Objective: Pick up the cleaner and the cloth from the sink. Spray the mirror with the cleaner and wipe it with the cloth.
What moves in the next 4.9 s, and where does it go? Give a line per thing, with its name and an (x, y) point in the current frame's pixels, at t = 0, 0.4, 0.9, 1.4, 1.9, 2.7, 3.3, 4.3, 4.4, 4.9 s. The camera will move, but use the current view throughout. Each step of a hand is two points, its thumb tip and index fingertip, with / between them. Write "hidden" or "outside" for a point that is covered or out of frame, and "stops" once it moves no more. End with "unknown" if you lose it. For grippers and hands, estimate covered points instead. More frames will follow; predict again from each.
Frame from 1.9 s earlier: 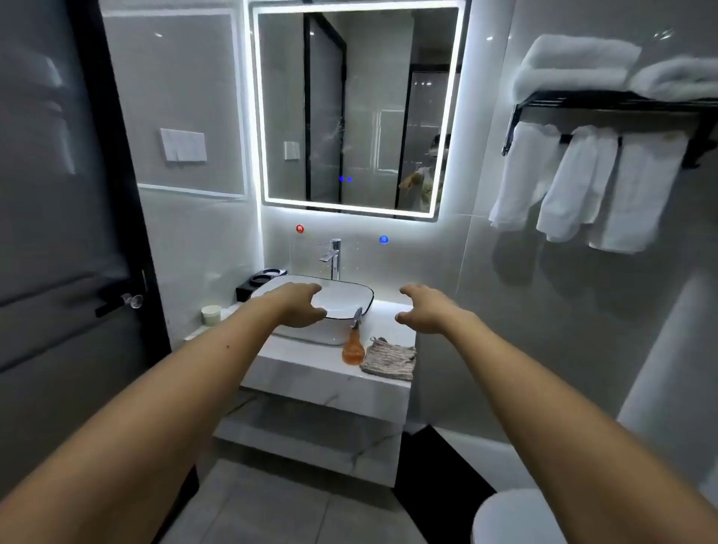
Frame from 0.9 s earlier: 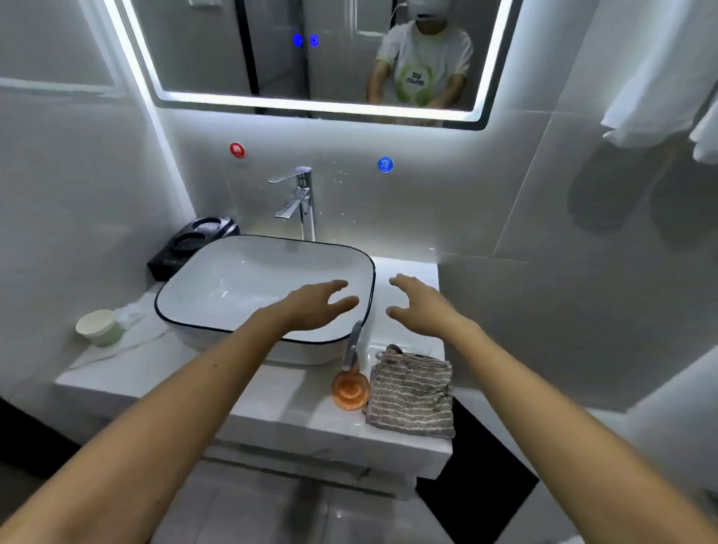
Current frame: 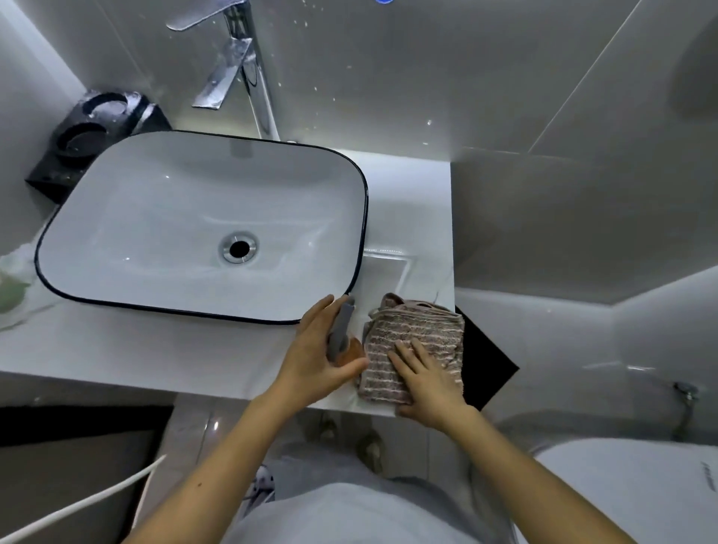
orange spray bottle: (346, 342) (350, 344) (356, 348) (360, 344) (387, 250) (202, 42) outside outside outside outside
brown striped cloth: (412, 351) (412, 351) (413, 350) (415, 339) (442, 243) (365, 18) outside outside outside outside
left hand: (371, 362)/(351, 293) (370, 360)/(361, 294) (384, 339)/(374, 304) (387, 329)/(376, 303) (432, 208)/(421, 176) outside unknown
right hand: (391, 407)/(389, 343) (391, 403)/(389, 344) (403, 423)/(398, 367) (424, 361)/(409, 337) (464, 223)/(448, 192) outside outside unknown

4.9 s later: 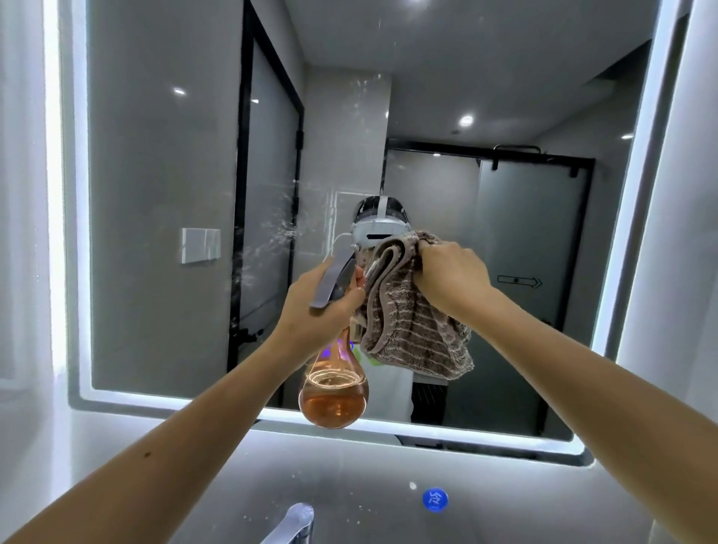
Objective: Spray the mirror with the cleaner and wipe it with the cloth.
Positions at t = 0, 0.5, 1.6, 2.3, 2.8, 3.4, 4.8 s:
orange spray bottle: (334, 353) (335, 367) (316, 354) (293, 340) (192, 325) (217, 345) (174, 327)
brown striped cloth: (414, 308) (427, 306) (433, 310) (430, 309) (347, 272) (337, 347) (339, 288)
left hand: (357, 290)/(355, 296) (355, 307)/(357, 307) (334, 277)/(329, 299) (308, 266)/(303, 284) (214, 244)/(216, 258) (242, 262)/(248, 274) (210, 245)/(211, 247)
right hand: (429, 260)/(426, 257) (387, 295)/(419, 243) (392, 298)/(415, 245) (386, 294)/(414, 245) (306, 252)/(338, 205) (309, 334)/(316, 293) (311, 267)/(310, 232)

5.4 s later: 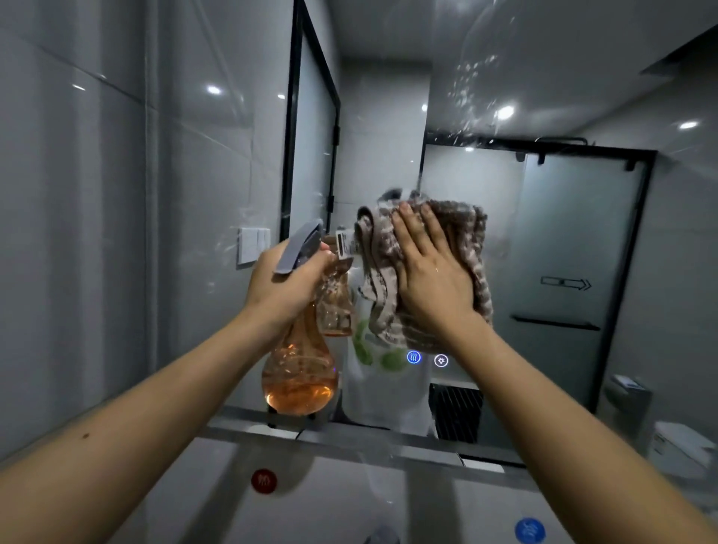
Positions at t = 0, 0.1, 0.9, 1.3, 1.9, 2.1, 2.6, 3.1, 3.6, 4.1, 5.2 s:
orange spray bottle: (301, 337) (307, 350) (416, 366) (415, 396) (379, 378) (365, 403) (360, 388) (373, 388) (360, 377) (342, 368) (306, 489)
brown striped cloth: (425, 275) (446, 310) (539, 340) (549, 342) (486, 308) (473, 383) (482, 379) (493, 379) (475, 362) (471, 319) (500, 419)
left hand: (331, 248)/(335, 254) (340, 261)/(342, 269) (462, 287)/(451, 291) (468, 316)/(458, 313) (418, 298)/(416, 303) (411, 321)/(402, 325) (404, 302)/(385, 317) (411, 301)/(410, 306) (397, 289)/(384, 304) (373, 279)/(373, 282) (341, 403)/(337, 392)
right hand: (396, 254)/(399, 213) (414, 291)/(417, 250) (514, 321)/(519, 273) (519, 325)/(523, 277) (455, 290)/(459, 243) (445, 371)/(440, 327) (454, 367)/(449, 330) (466, 367)/(460, 326) (449, 348)/(445, 304) (438, 298)/(447, 250) (467, 403)/(473, 358)

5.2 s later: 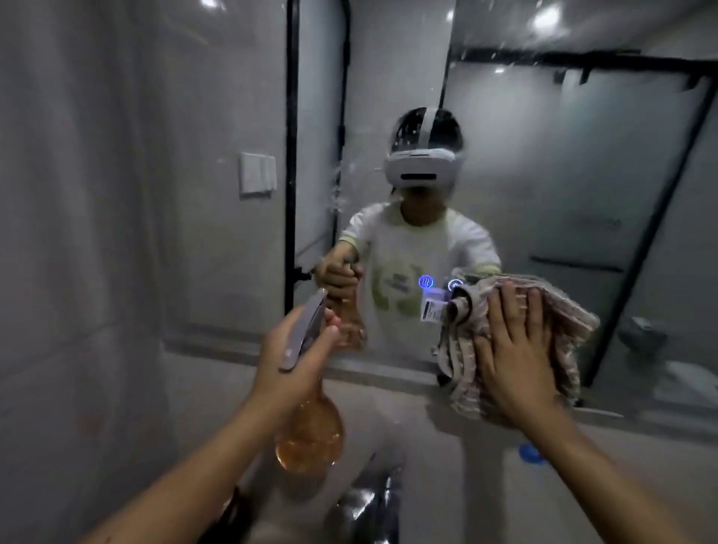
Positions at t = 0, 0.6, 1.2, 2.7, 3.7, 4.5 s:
orange spray bottle: (309, 404) (223, 389) (257, 391) (212, 333) (270, 295) (217, 274)
brown striped cloth: (514, 345) (387, 328) (388, 351) (373, 318) (412, 289) (370, 229)
left hand: (344, 324)/(340, 314) (262, 311)/(247, 329) (290, 317)/(281, 332) (244, 258)/(247, 262) (311, 209)/(314, 213) (243, 188)/(244, 197)
right hand: (480, 331)/(490, 284) (360, 318)/(362, 274) (367, 346)/(362, 301) (351, 304)/(342, 266) (388, 271)/(393, 224) (340, 217)/(333, 170)

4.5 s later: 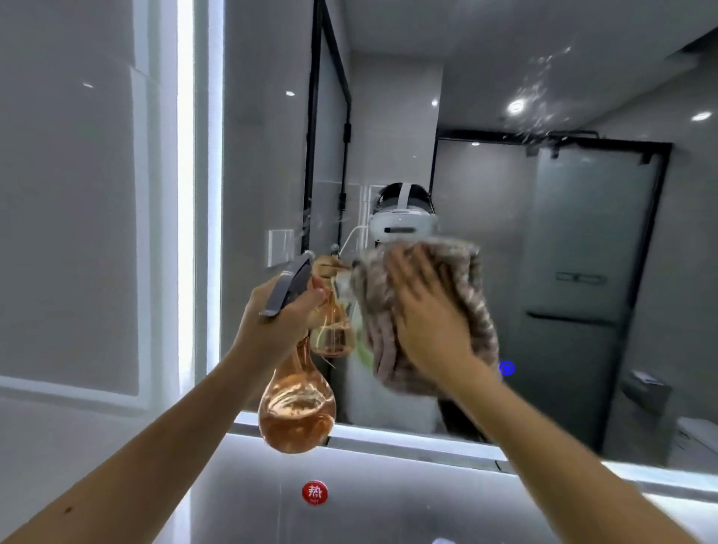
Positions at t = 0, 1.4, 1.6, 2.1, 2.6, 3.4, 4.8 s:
orange spray bottle: (297, 371) (331, 359) (337, 372) (340, 363) (340, 353) (346, 335) (349, 356)
brown striped cloth: (424, 315) (452, 277) (442, 358) (447, 352) (455, 332) (475, 251) (461, 328)
left hand: (321, 288)/(323, 296) (362, 272)/(365, 279) (368, 290)/(363, 297) (369, 273)/(375, 277) (370, 269)/(372, 277) (373, 252)/(382, 256) (383, 271)/(383, 280)
right hand: (395, 304)/(387, 261) (423, 253)/(428, 206) (419, 349)/(409, 306) (423, 337)/(416, 297) (430, 319)/(437, 268) (424, 245)/(442, 182) (414, 314)/(439, 254)

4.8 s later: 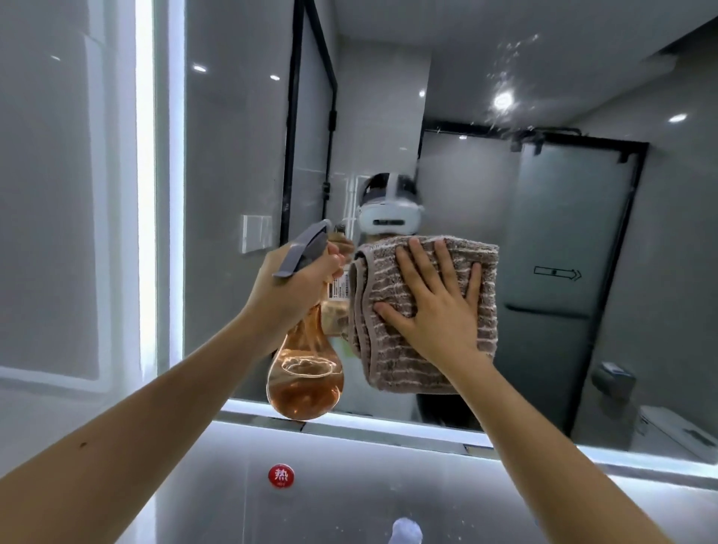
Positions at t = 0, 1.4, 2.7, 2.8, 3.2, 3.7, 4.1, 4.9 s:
orange spray bottle: (306, 339) (279, 348) (157, 320) (148, 321) (137, 345) (136, 364) (136, 397) (168, 358)
brown striped cloth: (424, 314) (406, 334) (299, 215) (291, 230) (292, 253) (299, 272) (288, 336) (305, 298)
left hand: (343, 254)/(343, 263) (315, 268)/(316, 279) (191, 237)/(196, 241) (178, 236)/(189, 239) (166, 256)/(171, 261) (169, 275)/(170, 277) (174, 304)/(176, 309) (195, 274)/(192, 284)
right hand: (378, 299)/(405, 240) (360, 318)/(389, 262) (254, 213)/(261, 148) (242, 223)/(252, 157) (253, 256)/(248, 202) (254, 279)/(254, 222) (251, 352)/(241, 300) (264, 296)/(265, 251)

